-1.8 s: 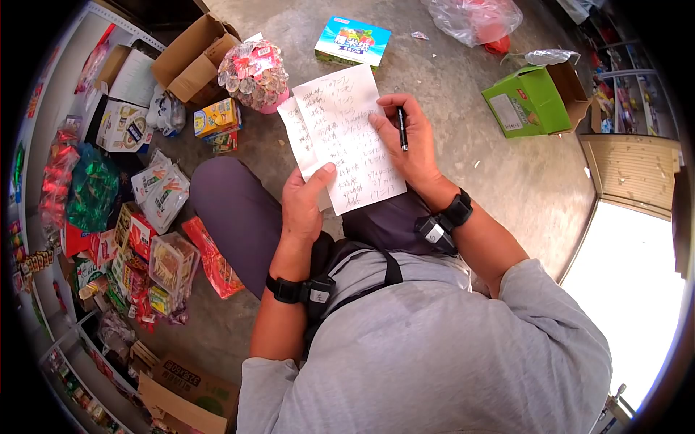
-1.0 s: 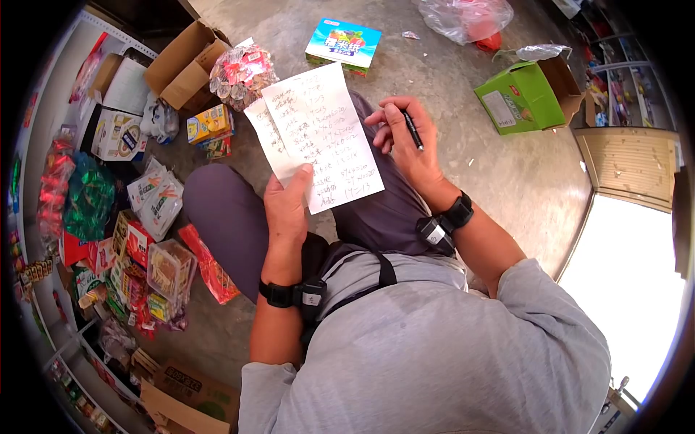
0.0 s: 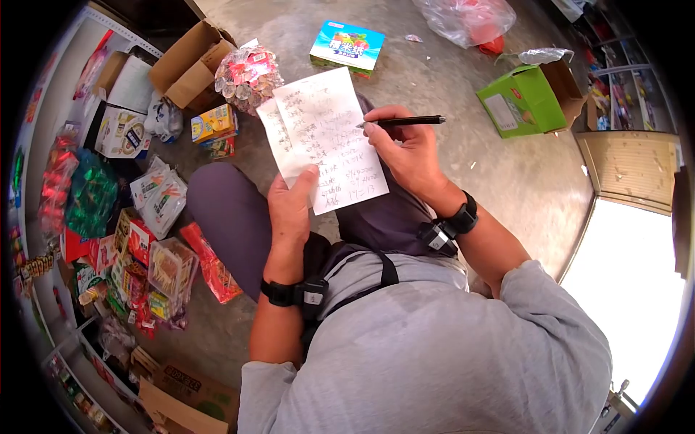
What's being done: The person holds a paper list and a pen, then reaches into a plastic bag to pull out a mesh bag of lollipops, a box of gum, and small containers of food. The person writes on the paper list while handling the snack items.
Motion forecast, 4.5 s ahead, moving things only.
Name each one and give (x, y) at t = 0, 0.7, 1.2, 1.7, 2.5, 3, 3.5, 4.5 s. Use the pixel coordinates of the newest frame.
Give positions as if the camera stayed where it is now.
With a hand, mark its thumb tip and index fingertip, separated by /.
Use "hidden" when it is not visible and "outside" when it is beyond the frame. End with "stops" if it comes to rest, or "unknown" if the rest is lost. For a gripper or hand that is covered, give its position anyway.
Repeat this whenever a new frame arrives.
handwritten paper sheets: (325, 140) (362, 184) (358, 190) (358, 190) (358, 189) (359, 187) (346, 173) (346, 167)
black pen: (403, 122) (372, 99) (365, 132) (358, 142) (361, 152) (397, 131) (390, 177) (381, 197)
left hand: (311, 167)/(311, 157) (343, 192)/(344, 183) (330, 171)/(332, 163) unknown
right hand: (367, 130)/(365, 118) (346, 109)/(336, 106) (340, 148)/(338, 137) (337, 152)/(333, 141) (339, 161)/(337, 151) (365, 132)/(365, 122) (363, 184)/(362, 171) (361, 200)/(357, 190)

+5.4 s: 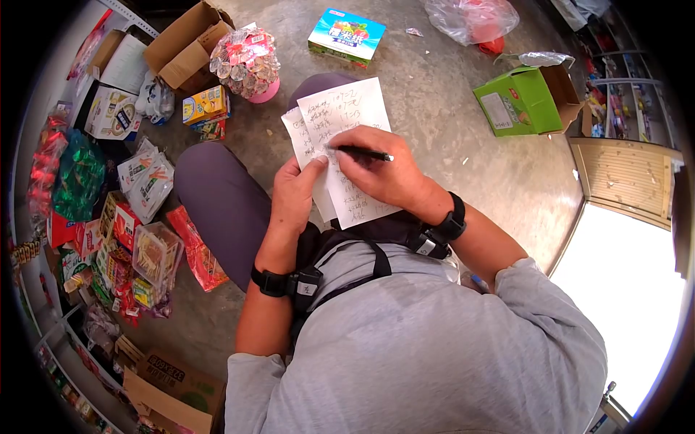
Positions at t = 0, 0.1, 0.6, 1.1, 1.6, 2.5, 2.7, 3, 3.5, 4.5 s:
handwritten paper sheets: (343, 152) (343, 152) (336, 144) (335, 143) (341, 142) (215, 264) (210, 300) (187, 321) (109, 259) (105, 246)
black pen: (362, 152) (368, 147) (381, 169) (372, 162) (428, 127) (296, 204) (267, 249) (228, 279) (134, 212) (100, 233)
left hand: (320, 159)/(327, 150) (321, 159)/(328, 150) (321, 157)/(324, 148) (324, 160)/(326, 148) (323, 160)/(325, 149) (220, 290)/(213, 267) (220, 326)/(209, 305) (204, 341)/(194, 322) (206, 354)/(208, 346) (144, 296)/(137, 315)
right hand: (343, 157)/(338, 145) (347, 152)/(342, 141) (360, 170)/(355, 158) (352, 164)/(348, 153) (404, 105)/(397, 88) (251, 237)/(232, 201) (230, 286)/(214, 268) (205, 321)/(191, 305) (113, 255)/(110, 234) (101, 245)/(104, 237)

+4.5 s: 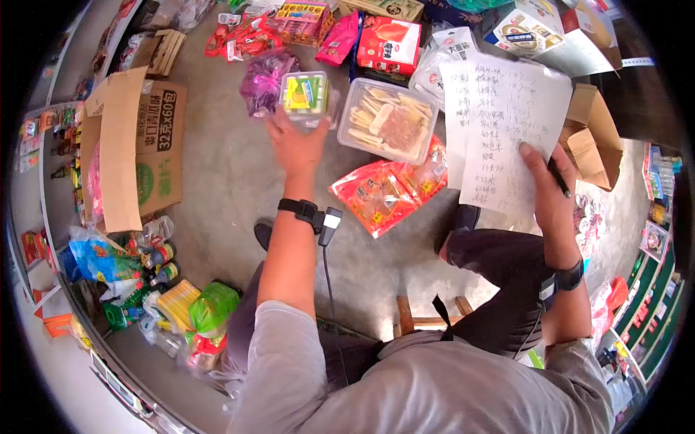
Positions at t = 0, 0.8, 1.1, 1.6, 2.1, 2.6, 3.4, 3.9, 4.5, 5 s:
handwritten paper sheets: (505, 132) (515, 99) (503, 111) (485, 111) (469, 107) (487, 100) (476, 99) (461, 102) (460, 100) (470, 68)
black pen: (557, 177) (572, 157) (558, 165) (543, 161) (528, 151) (544, 152) (534, 147) (523, 148) (522, 142) (524, 95)
small clear container with green and yellow label: (304, 93) (270, 168) (304, 168) (292, 165) (292, 165) (292, 165) hidden hidden hidden hidden
small clear container with pink and yellow label: hidden (309, 100) (309, 100) (309, 100) (309, 102) (299, 172) (300, 161) stops
left hand: (326, 121)/(277, 105) (284, 178)/(248, 176) (318, 184)/(288, 167) (326, 126)/(284, 112) (328, 115)/(290, 102) (310, 191)/(284, 168) (308, 166)/(274, 150) (307, 181)/(292, 187) (306, 145)/(269, 141) (334, 116)/(301, 98)
right hand: (526, 146)/(521, 136) (536, 119)/(533, 109) (521, 130)/(522, 118) (504, 128)/(506, 117) (490, 124)/(490, 112) (505, 118)/(505, 108) (493, 115)/(495, 107) (482, 116)/(483, 108) (479, 115)/(481, 105) (484, 76)/(487, 71)

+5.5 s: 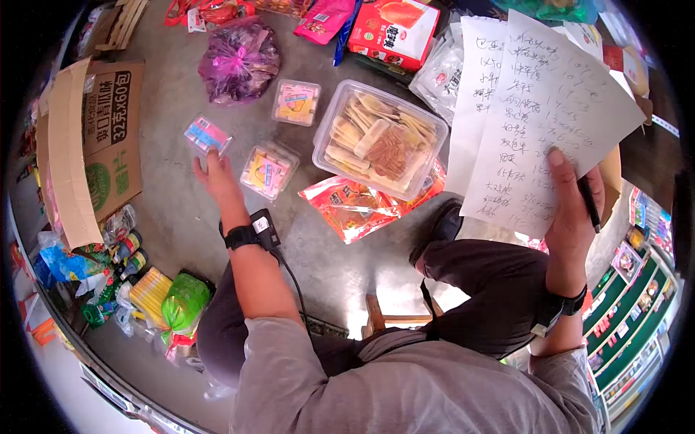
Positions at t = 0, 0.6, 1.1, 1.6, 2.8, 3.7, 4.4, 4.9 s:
handwritten paper sheets: (536, 122) (523, 145) (570, 281) (396, 408) (413, 377) (406, 379) (408, 372) (448, 399)
black pen: (589, 203) (578, 221) (591, 302) (470, 391) (484, 372) (482, 368) (483, 366) (502, 388)
small clear container with blue and pink label: (207, 137) (287, 106) stops
left hand: (212, 149)/(198, 157) (308, 124)/(274, 105) (260, 192)/(255, 163) outside/(352, 397) (378, 397)/(386, 350) unknown
right hand: (558, 152)/(556, 130) (546, 176)/(545, 160) (584, 300)/(577, 267) (429, 416)/(422, 391) (442, 394)/(440, 360) (440, 385)/(432, 360) (440, 384)/(435, 357) (470, 404)/(469, 382)

